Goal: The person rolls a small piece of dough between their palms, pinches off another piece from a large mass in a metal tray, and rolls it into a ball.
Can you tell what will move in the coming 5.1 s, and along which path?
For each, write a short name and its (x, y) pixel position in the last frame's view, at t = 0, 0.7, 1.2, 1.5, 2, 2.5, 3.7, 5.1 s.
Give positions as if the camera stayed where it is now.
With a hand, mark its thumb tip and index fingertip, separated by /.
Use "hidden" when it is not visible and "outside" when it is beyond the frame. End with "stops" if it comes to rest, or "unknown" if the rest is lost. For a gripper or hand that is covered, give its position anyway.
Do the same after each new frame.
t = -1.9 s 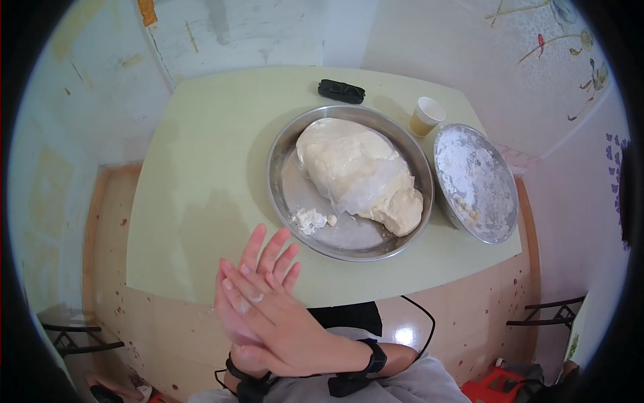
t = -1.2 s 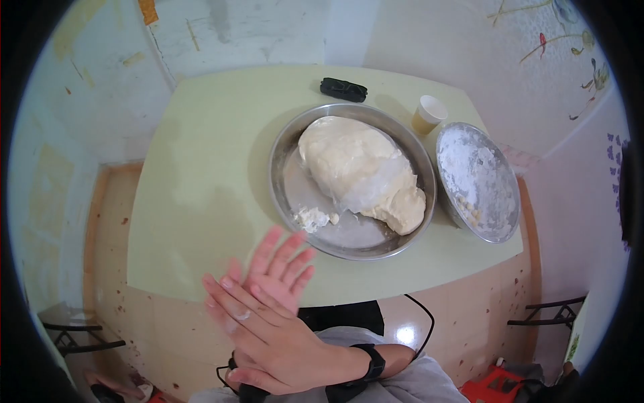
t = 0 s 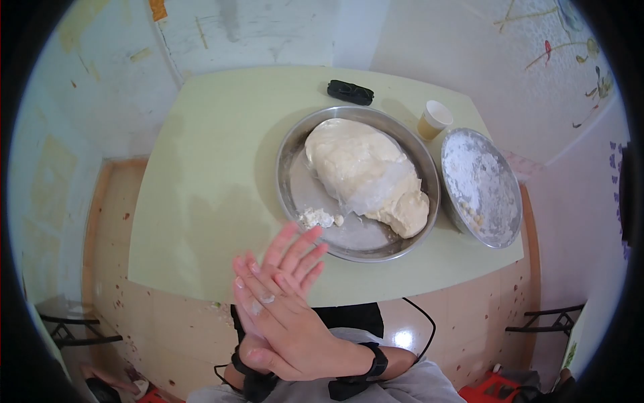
left hand: (240, 252)/(295, 224) (299, 268)/(342, 247) (287, 265)/(326, 241) (240, 270)/(285, 233) (251, 264)/(303, 233) (257, 262)/(314, 231) (236, 255)/(288, 228) (293, 277)/(336, 247)
right hand: (248, 347)/(241, 274) (254, 324)/(253, 251) (249, 327)/(247, 254) (256, 329)/(256, 263) (259, 316)/(258, 251) (257, 303)/(269, 232) (240, 346)/(237, 274) (246, 323)/(254, 235)

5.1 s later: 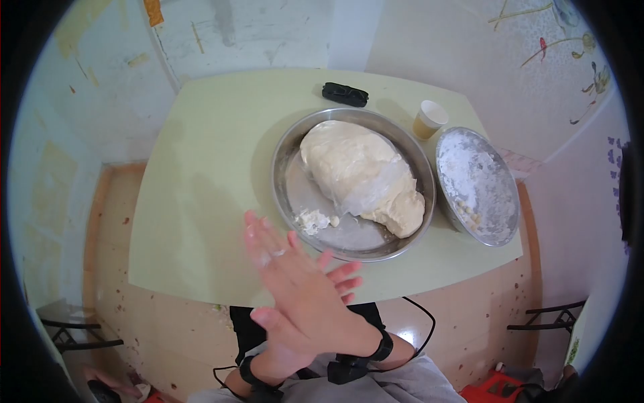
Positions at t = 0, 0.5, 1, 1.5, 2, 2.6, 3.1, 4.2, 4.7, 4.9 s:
left hand: (287, 277)/(331, 247) (277, 269)/(326, 243) (266, 269)/(318, 241) (266, 267)/(318, 239) (248, 260)/(297, 228) (218, 258)/(277, 222) (231, 261)/(280, 218) (235, 255)/(283, 225) (238, 265)/(290, 229) (244, 272)/(292, 241)
right hand: (242, 322)/(249, 236) (238, 315)/(244, 234) (238, 327)/(245, 240) (232, 323)/(234, 234) (229, 318)/(229, 237) (225, 323)/(219, 250) (235, 313)/(233, 242) (231, 335)/(219, 272) (230, 335)/(220, 269) (241, 299)/(236, 236)

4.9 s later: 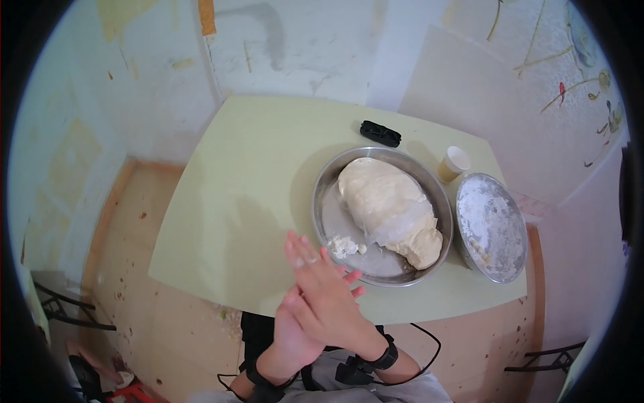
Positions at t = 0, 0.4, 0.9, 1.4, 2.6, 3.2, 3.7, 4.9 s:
left hand: (289, 281)/(332, 260) (311, 285)/(355, 272) (309, 287)/(351, 269) (295, 273)/(338, 258) (288, 271)/(325, 259) (309, 282)/(350, 271) (295, 277)/(338, 263) (285, 271)/(321, 253)
right hand: (282, 304)/(286, 249) (274, 318)/(282, 258) (279, 320)/(288, 258) (277, 322)/(289, 262) (265, 332)/(271, 269) (266, 324)/(270, 264) (263, 318)/(268, 258) (273, 347)/(276, 287)

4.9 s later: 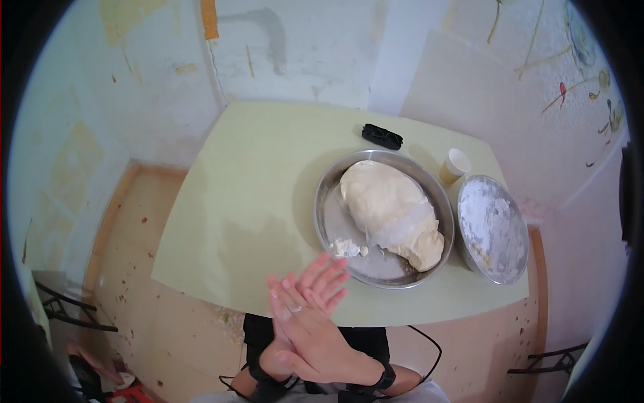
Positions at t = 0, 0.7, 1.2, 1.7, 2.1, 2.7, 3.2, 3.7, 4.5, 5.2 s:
small round dough ball: hidden hidden hidden hidden (320, 307) (315, 297) (355, 294) hidden hidden hidden
left hand: (286, 272)/(322, 254) (295, 289)/(346, 269) (301, 278)/(344, 261) (285, 276)/(329, 252) (306, 270)/(338, 255) (297, 264)/(333, 246) (303, 271)/(333, 252) (315, 268)/(331, 251) (322, 262)/(335, 252) (290, 269)/(295, 266)
right hand: (273, 347)/(277, 287) (286, 310)/(297, 252) (281, 316)/(291, 258) (280, 317)/(286, 263) (327, 287)/(310, 236) (322, 306)/(322, 282) (359, 303)/(360, 284) (497, 261)/(501, 258) (504, 252)/(505, 249) (415, 256)/(419, 245)

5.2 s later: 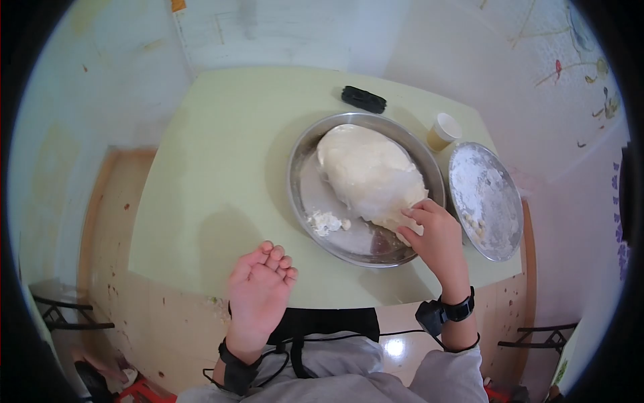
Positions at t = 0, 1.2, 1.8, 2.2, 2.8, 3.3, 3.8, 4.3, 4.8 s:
left hand: (261, 252)/(266, 249) (264, 256)/(268, 256) (259, 256)/(264, 258) (267, 257)/(271, 258) (301, 258)/(317, 245) (271, 249)/(284, 250) (255, 245)/(266, 256) (283, 244)/(291, 239) (307, 230)/(306, 211)
right hand: (404, 231)/(408, 218) (395, 225)/(400, 217) (394, 225)/(397, 221) (386, 226)/(389, 217) (317, 301)/(306, 286) (337, 248)/(335, 232) (321, 219)/(324, 217) (329, 218)/(329, 216) (329, 219)/(331, 217)

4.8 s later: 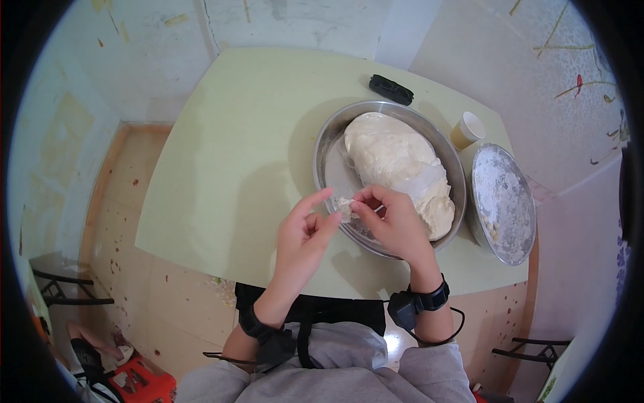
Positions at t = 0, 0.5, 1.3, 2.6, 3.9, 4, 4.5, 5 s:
small irregular dough piece: hidden hidden hidden (321, 232) (348, 229) (340, 233) (327, 246) (340, 230)
small white floury lump: (348, 204) (359, 200) (359, 202) (353, 231) hidden hidden hidden hidden
left hand: (334, 215)/(333, 196) (342, 205)/(338, 200) (351, 211)/(353, 202) (321, 200)/(346, 196) (326, 225)/(361, 199) (328, 224)/(366, 202) (321, 218)/(357, 198) (331, 228)/(347, 208)
right hand: (356, 206)/(358, 204) (373, 197)/(371, 197) (366, 204)/(362, 200) (360, 234)/(360, 222) (350, 238)/(357, 224) (346, 239)/(352, 226) (338, 252)/(340, 244) (352, 244)/(356, 233)

